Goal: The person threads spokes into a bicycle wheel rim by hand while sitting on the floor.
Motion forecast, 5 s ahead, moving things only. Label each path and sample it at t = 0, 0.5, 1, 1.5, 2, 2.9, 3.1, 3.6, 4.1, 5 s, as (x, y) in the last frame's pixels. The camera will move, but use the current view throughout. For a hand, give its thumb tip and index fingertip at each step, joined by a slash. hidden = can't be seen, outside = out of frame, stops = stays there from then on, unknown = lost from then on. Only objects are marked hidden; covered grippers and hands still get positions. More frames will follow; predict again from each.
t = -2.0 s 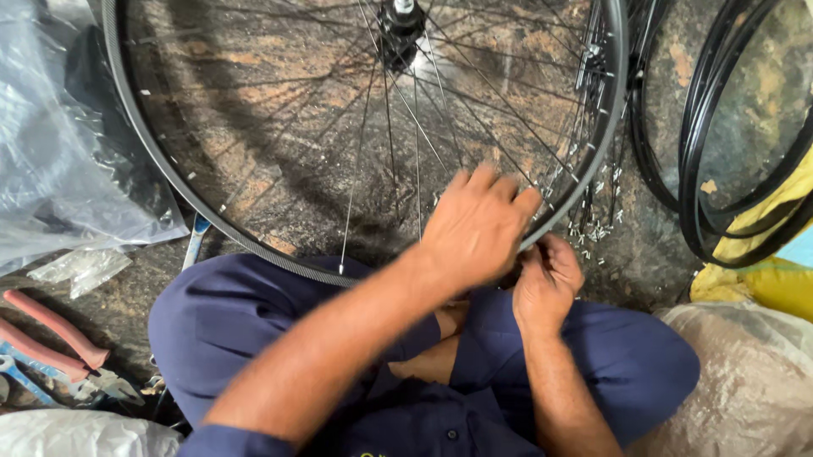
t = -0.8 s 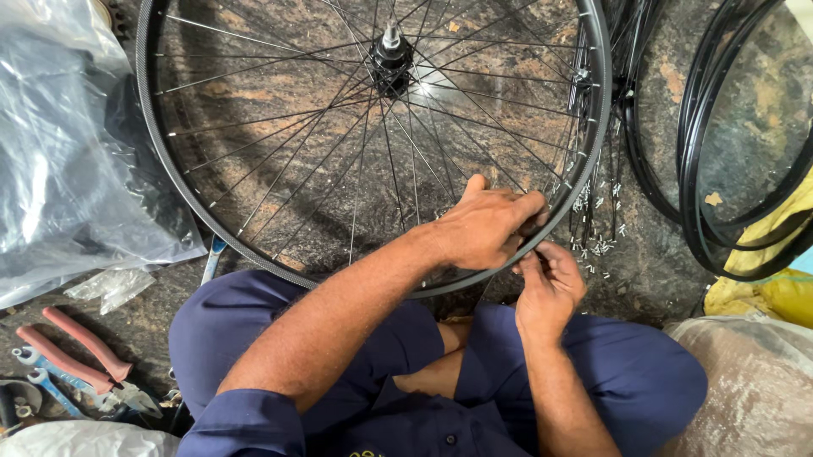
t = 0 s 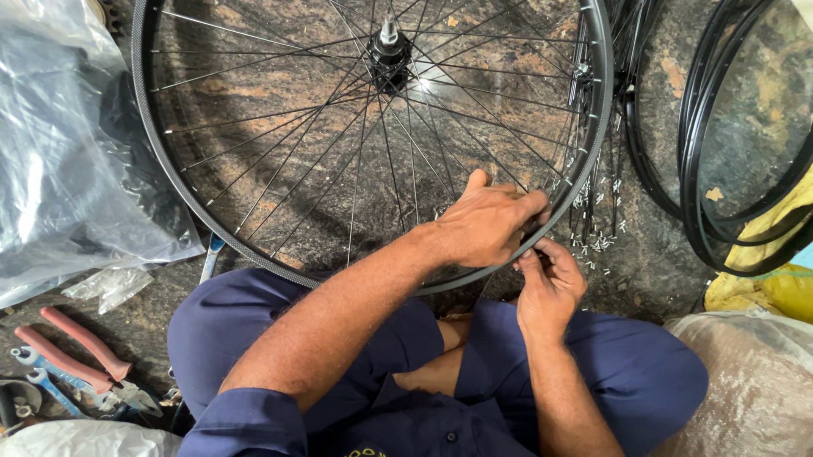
black spoked bicycle wheel: (382, 67) (380, 67) (384, 67) (381, 66) (382, 67) (396, 84) (398, 88) (396, 86) stops
left hand: (521, 238)/(534, 221) (516, 235)/(529, 215) (520, 237)/(535, 220) (520, 233)/(531, 221) (517, 233)/(529, 219) (502, 253)/(488, 241) (514, 246)/(502, 236) (512, 240)/(502, 229) (514, 238)/(502, 229) (506, 229)/(498, 209)
right hand: (525, 250)/(534, 238) (534, 266)/(540, 244) (535, 255)/(539, 243) (539, 251)/(544, 241) (536, 247)/(539, 237) (540, 261)/(545, 252) (526, 273)/(530, 263) (520, 266)/(526, 254) (522, 262)/(528, 255) (519, 257)/(524, 249)

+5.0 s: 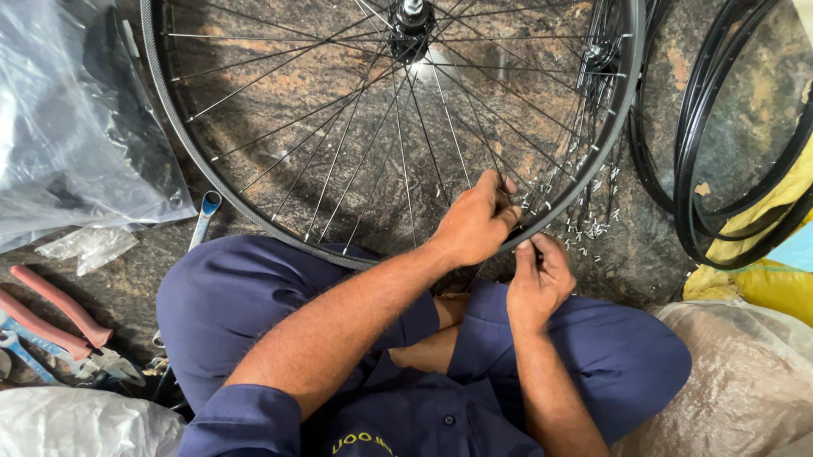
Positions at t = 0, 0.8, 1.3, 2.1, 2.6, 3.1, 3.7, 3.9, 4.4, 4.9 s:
black spoked bicycle wheel: (405, 42) (404, 40) (404, 35) (402, 15) (396, 9) (397, 11) (404, 20) (407, 19) (401, 21) (408, 17)
left hand: (514, 212)/(506, 191) (522, 222)/(499, 194) (516, 226)/(502, 198) (520, 225)/(541, 210) (519, 221)/(541, 208) (526, 220)/(541, 205) (526, 230)/(545, 219) (524, 231)/(547, 219) (403, 105)/(410, 83) (444, 66)/(435, 64)
right hand: (521, 241)/(527, 234) (518, 243)/(525, 235) (521, 241)/(528, 234) (526, 244)/(535, 230) (474, 250)/(473, 244) (483, 248)/(483, 243) (482, 250)/(480, 240) (488, 247)/(482, 242) (482, 243)/(474, 232) (477, 243)/(467, 233)

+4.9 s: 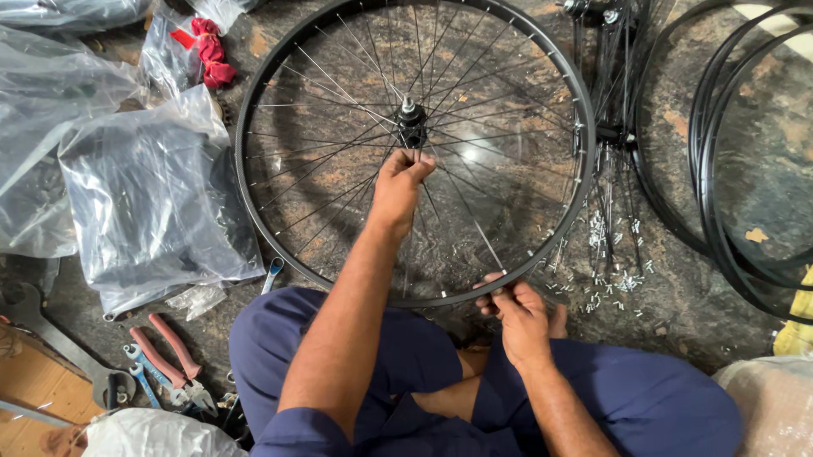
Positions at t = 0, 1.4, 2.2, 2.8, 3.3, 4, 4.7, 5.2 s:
left hand: (435, 153)/(431, 153) (444, 210)/(433, 201) (451, 254)/(422, 216) (476, 263)/(462, 252) (494, 256)/(481, 246) (493, 258)/(479, 245) (493, 264)/(504, 250) (502, 259)/(513, 247)
right hand: (498, 288)/(490, 280) (496, 285)/(489, 276) (490, 284)/(483, 276) (490, 285)/(488, 280) (523, 291)/(528, 281) (516, 288)/(528, 284) (521, 276)/(525, 266) (520, 281)/(528, 272)

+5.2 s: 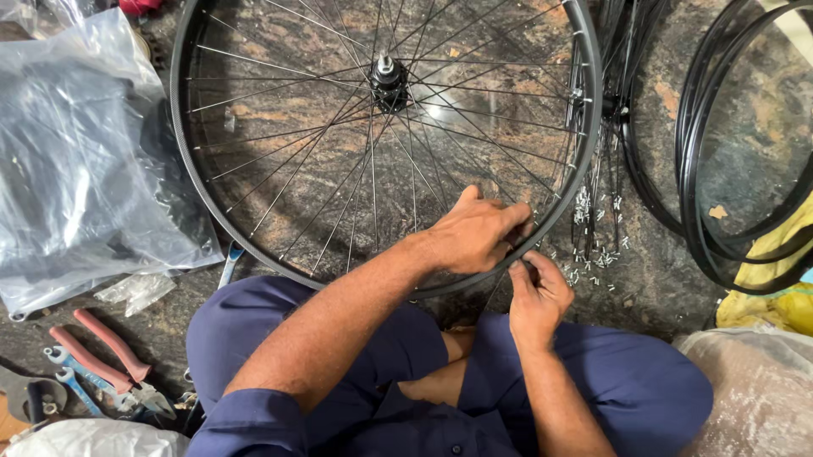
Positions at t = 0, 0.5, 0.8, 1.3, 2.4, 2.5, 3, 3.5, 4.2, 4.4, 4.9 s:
left hand: (506, 248)/(519, 235) (506, 253)/(528, 229) (510, 252)/(527, 229) (516, 243)/(523, 225) (509, 239)/(520, 229) (503, 246)/(522, 231) (503, 246)/(523, 226) (509, 241)/(519, 222) (435, 241)/(422, 228) (448, 257)/(436, 249) (481, 235)/(468, 225)
right hand: (514, 264)/(523, 255) (517, 262)/(526, 253) (519, 259)/(524, 250) (516, 261)/(524, 250) (510, 276)/(513, 270) (512, 272)/(516, 267) (519, 266)/(521, 257) (508, 262)/(509, 251) (513, 251)/(516, 241) (514, 252)/(520, 241) (495, 264)/(506, 259)

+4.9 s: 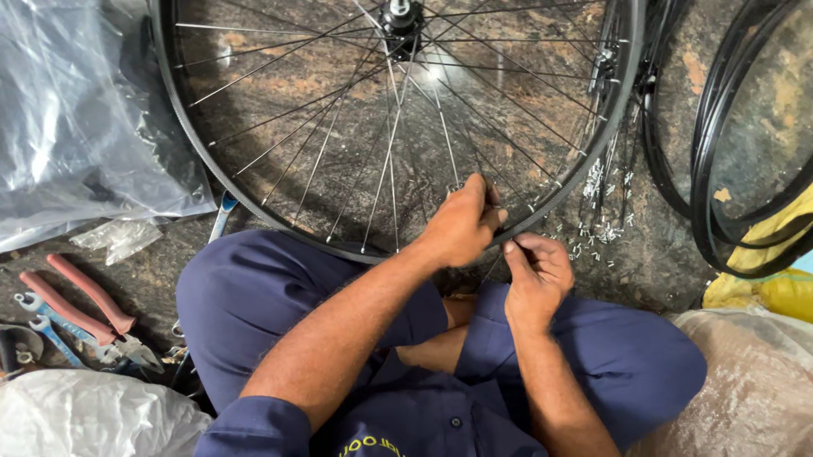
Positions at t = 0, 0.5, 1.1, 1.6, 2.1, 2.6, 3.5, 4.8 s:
black spoked bicycle wheel: (400, 36) (400, 36) (398, 34) (394, 35) (398, 32) (394, 29) (398, 28) (397, 17)
left hand: (501, 214)/(486, 201) (498, 208)/(486, 195) (499, 206)/(488, 193) (500, 199)/(488, 194) (500, 198)/(491, 188) (494, 202)/(488, 183) (500, 215)/(478, 192) (501, 212)/(486, 184)
right hand: (509, 245)/(523, 241) (503, 242)/(517, 242) (507, 240)/(520, 238) (503, 236)/(509, 230) (506, 232)/(509, 225) (503, 230)/(507, 221) stops

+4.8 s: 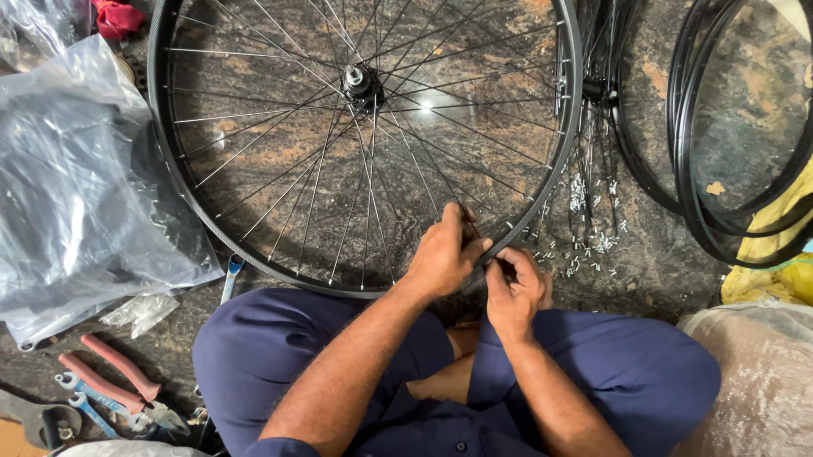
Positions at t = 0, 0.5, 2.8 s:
right hand: (488, 259)/(494, 251) (513, 254)/(514, 233) (486, 212)/(483, 215)

